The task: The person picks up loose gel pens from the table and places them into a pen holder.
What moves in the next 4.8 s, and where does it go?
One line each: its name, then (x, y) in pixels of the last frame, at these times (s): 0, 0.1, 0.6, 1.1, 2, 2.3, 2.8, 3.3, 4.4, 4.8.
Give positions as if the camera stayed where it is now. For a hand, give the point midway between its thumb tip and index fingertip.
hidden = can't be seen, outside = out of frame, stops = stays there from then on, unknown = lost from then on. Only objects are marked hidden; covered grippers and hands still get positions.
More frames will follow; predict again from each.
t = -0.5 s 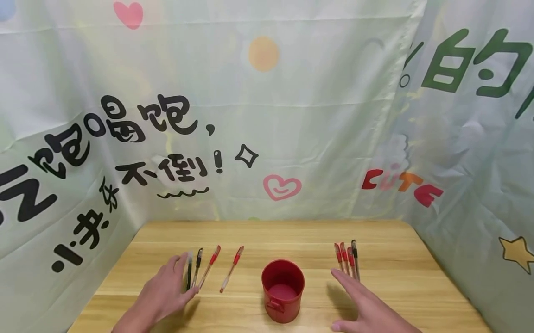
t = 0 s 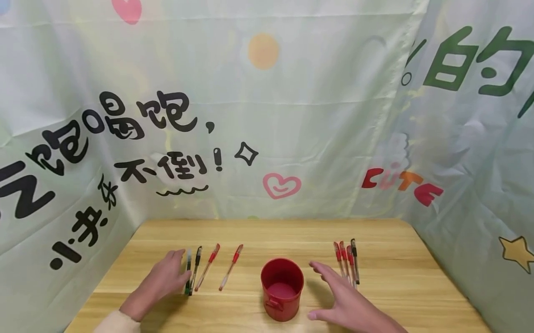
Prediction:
dark pen with translucent cap: (188, 273) (188, 273) (188, 273) (188, 273) (186, 275) (184, 273) (183, 273) (186, 264) (214, 249) (228, 246)
left hand: (189, 262) (188, 261) (186, 259) (188, 262) (190, 263) (190, 262) (189, 260) (195, 252) (221, 232) (235, 230)
right hand: (312, 288) (308, 286) (293, 283) (288, 285) (288, 286) (289, 287) (289, 287) (289, 286) (288, 284) (286, 281)

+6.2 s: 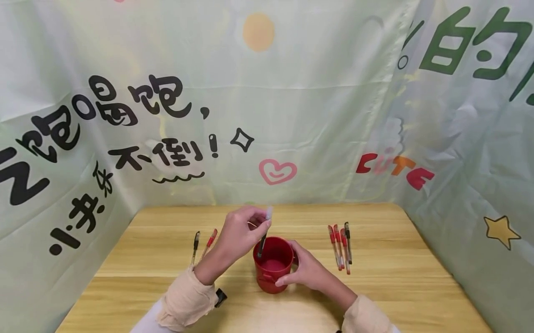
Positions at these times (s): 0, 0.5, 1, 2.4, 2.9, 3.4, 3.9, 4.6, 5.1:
dark pen with translucent cap: (264, 233) (278, 246) (283, 250) (287, 253) stops
left hand: (274, 221) (287, 238) (290, 251) (292, 253) (279, 235) (253, 221) (233, 219) (215, 224) (202, 232)

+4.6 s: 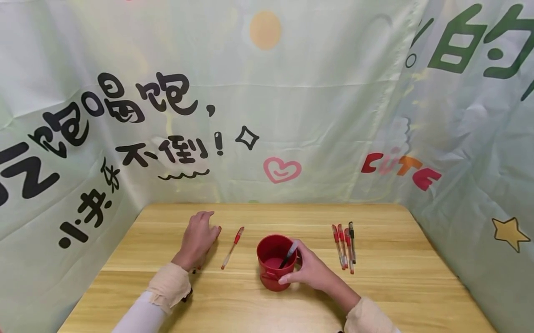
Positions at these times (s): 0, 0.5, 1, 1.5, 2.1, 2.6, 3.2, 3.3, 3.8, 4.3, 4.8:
black-capped gel pen: (194, 269) (194, 269) (194, 269) (198, 252) (199, 247) (207, 229) (223, 219) (227, 218) (242, 213) (250, 209) (263, 209)
left hand: (219, 221) (206, 229) (204, 240) (203, 241) (203, 240) (208, 233) (229, 218) (233, 217) (247, 211) (257, 208) (271, 210)

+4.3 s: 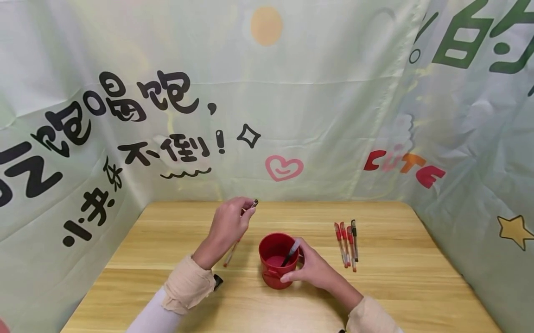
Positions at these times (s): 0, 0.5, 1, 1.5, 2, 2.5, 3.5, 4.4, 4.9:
black-capped gel pen: (251, 208) (263, 208) (275, 217) (284, 225) (292, 239) (294, 245) (296, 251) (288, 254) (288, 254)
left hand: (259, 207) (273, 208) (285, 218) (295, 227) (300, 241) (301, 248) (300, 252) (268, 215) (254, 212)

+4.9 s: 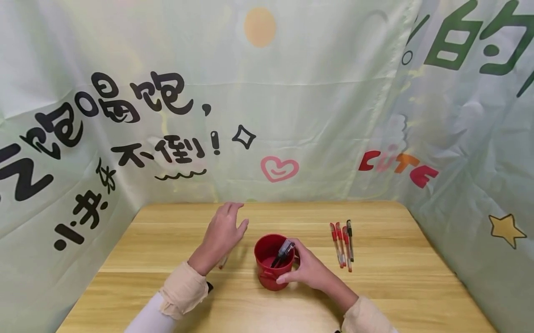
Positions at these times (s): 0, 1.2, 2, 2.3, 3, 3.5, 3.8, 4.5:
red-capped gel pen: hidden hidden hidden hidden hidden (218, 227) (222, 223) (235, 221)
left hand: (249, 214) (220, 233) (216, 236) (218, 235) (216, 238) (221, 234) (223, 230) (241, 218)

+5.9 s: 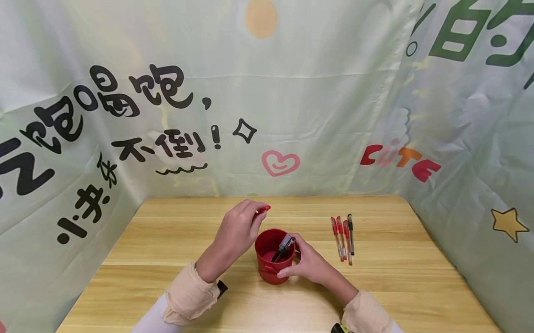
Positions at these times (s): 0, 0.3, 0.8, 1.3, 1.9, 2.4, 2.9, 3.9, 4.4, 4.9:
red-capped gel pen: (262, 211) (265, 210) (269, 214) (275, 221) (281, 235) (286, 243) (286, 244) (288, 252) stops
left hand: (271, 212) (274, 212) (279, 216) (285, 224) (290, 239) (294, 247) (294, 247) (285, 237) (271, 219) (258, 211)

